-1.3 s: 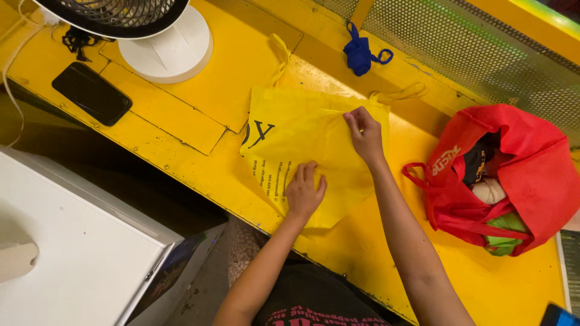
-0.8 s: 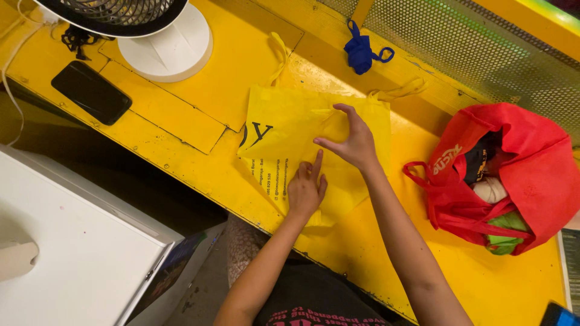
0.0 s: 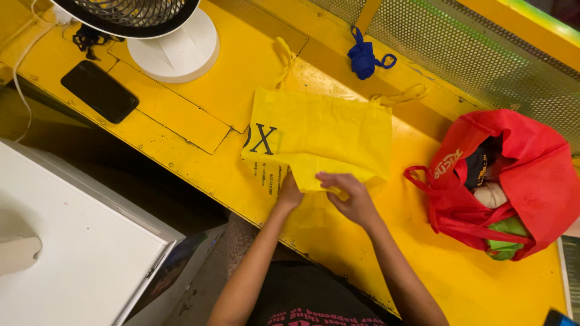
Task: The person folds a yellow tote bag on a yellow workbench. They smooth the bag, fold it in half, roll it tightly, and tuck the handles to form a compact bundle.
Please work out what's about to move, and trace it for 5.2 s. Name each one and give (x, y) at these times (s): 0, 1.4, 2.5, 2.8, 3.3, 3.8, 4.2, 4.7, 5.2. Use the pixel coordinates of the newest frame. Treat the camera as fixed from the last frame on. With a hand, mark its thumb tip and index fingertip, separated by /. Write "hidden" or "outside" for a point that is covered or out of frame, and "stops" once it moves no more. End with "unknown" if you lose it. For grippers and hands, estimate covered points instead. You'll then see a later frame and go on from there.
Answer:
yellow tote bag: (315, 149) (316, 151) (335, 215) (320, 224) (329, 190) (359, 162) (321, 146) (319, 165) (332, 148)
left hand: (316, 174)/(315, 161) (300, 196)/(289, 174) (245, 182)/(245, 174) (246, 178)/(258, 172) (316, 310)/(329, 298) (281, 214)/(289, 195) (308, 165)/(316, 163) (285, 151)/(297, 147) (287, 117)/(300, 114)
right hand: (330, 195)/(321, 179) (303, 228)/(313, 197) (441, 239)/(414, 221) (375, 190)/(360, 178) (396, 213)/(391, 194) (394, 234)/(398, 221) (297, 174)/(295, 165) (344, 169)/(343, 160) (383, 162)/(380, 153)

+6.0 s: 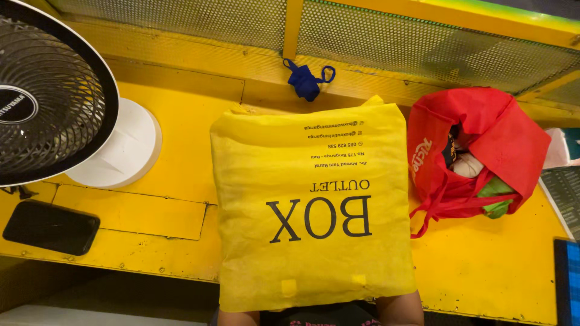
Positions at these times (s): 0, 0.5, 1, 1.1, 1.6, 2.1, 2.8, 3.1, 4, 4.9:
yellow tote bag: (314, 206) (304, 191) (296, 209) (296, 209) (297, 166) (324, 136) (304, 175) (306, 176) (307, 189) (305, 194)
left hand: (271, 195)/(281, 187) (331, 248)/(332, 241) (217, 168)/(217, 163) (229, 140)/(224, 131) (234, 94)/(224, 91) (244, 227)/(242, 220) (250, 226)/(232, 215) (260, 211)/(244, 198) (258, 190)/(244, 180) (246, 171)/(244, 175)
right hand: (367, 193)/(358, 186) (306, 256)/(300, 259) (385, 167)/(380, 161) (363, 143)/(364, 130) (382, 100)/(386, 94) (414, 195)/(421, 200) (362, 216)/(373, 209) (361, 201)/(368, 201) (357, 186)/(374, 177) (350, 156)/(356, 159)

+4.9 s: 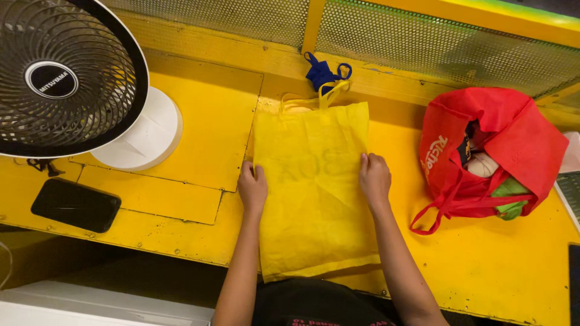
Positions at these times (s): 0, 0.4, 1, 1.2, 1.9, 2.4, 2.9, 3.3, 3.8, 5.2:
yellow tote bag: (315, 190) (315, 191) (313, 187) (312, 190) (321, 156) (336, 182) (312, 189) (303, 194) (314, 171) (313, 163)
left hand: (258, 165)/(256, 168) (258, 145)/(250, 146) (253, 129)/(248, 138) (248, 130)/(241, 134) (255, 102)/(251, 91) (225, 197)/(236, 194) (268, 171)/(269, 157) (304, 225)/(286, 199) (295, 223)/(301, 192) (289, 223)/(302, 191)
right hand: (362, 154)/(367, 158) (349, 141)/(364, 139) (356, 118)/(360, 126) (348, 118)/(356, 122) (386, 103)/(385, 91) (450, 251)/(435, 237) (268, 264)/(264, 247) (352, 198)/(363, 176) (338, 187)/(360, 165) (355, 224)/(358, 219)

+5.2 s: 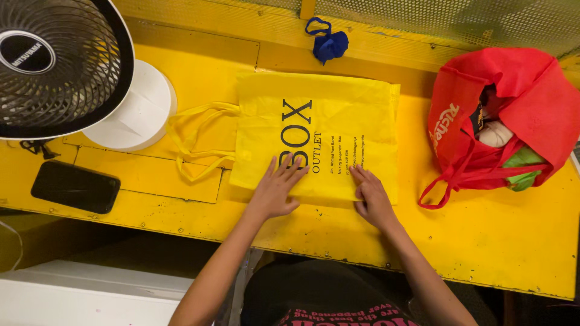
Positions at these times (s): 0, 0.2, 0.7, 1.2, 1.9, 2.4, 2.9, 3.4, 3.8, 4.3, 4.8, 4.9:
left hand: (293, 199)/(305, 168) (304, 192)/(316, 168) (314, 197)/(319, 170) (307, 187)/(315, 163) (306, 187)/(306, 165) (268, 189)/(271, 162) (251, 185)/(233, 154) (226, 195)/(204, 162) (233, 190)/(182, 164) (342, 208)/(326, 164) (181, 199)/(182, 178) (193, 200)/(163, 188)
right hand: (359, 199)/(362, 194) (364, 195)/(363, 193) (349, 198)/(339, 180) (324, 191)/(322, 169) (320, 186)/(314, 166) (363, 185)/(348, 160) (378, 179)/(401, 143) (453, 202)/(490, 167) (407, 175)/(441, 146) (348, 208)/(345, 162) (459, 185)/(450, 167) (438, 185)/(437, 166)

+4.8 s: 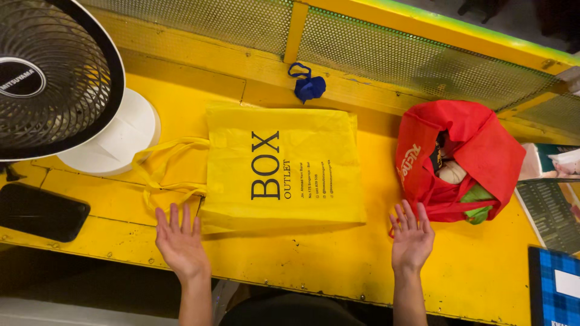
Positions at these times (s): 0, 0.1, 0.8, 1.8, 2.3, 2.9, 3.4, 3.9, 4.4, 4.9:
left hand: (155, 227)/(157, 205) (168, 228)/(136, 216) (279, 227)/(267, 196) (259, 204)/(266, 189) (244, 220)/(258, 198) (228, 222)/(229, 208) (220, 209)/(216, 203) (222, 192)/(217, 192) (224, 197)/(228, 186) (220, 202)/(223, 189)
right hand: (425, 217)/(417, 200) (407, 217)/(405, 199) (309, 209)/(315, 185) (322, 213)/(309, 191) (346, 217)/(327, 196) (335, 225)/(330, 205) (357, 206)/(356, 207) (356, 195)/(364, 199) (357, 194)/(363, 189) (360, 207)/(357, 192)

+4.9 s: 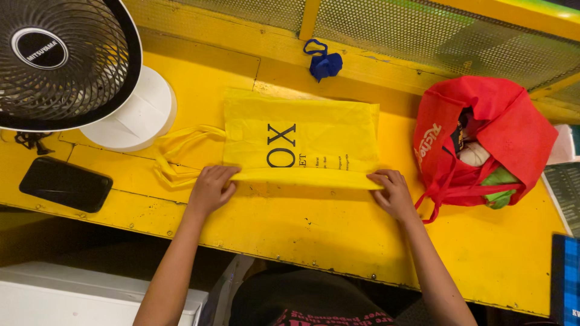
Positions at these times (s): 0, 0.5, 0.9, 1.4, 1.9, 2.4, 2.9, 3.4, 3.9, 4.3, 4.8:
yellow tote bag: (301, 143) (300, 143) (299, 149) (299, 151) (298, 140) (299, 142) (286, 181) (289, 192) (293, 192) (294, 191) (298, 189)
left hand: (234, 182)/(237, 169) (230, 160)/(225, 157) (229, 162)/(226, 163) (234, 167)/(238, 158) (233, 152)/(224, 146) (253, 156)/(263, 140) (298, 183)/(277, 159) (295, 187)/(274, 165) (301, 184)/(278, 163) (303, 179)/(285, 157) (301, 129)/(277, 143)
right hand: (374, 190)/(371, 175) (372, 164)/(381, 172) (374, 160)/(378, 167) (371, 169)/(366, 161) (368, 147)/(377, 149) (354, 152)/(346, 139) (300, 229)/(300, 224) (281, 156)/(291, 146) (268, 117)/(275, 121) (287, 138)/(296, 133) (320, 194)/(334, 193)

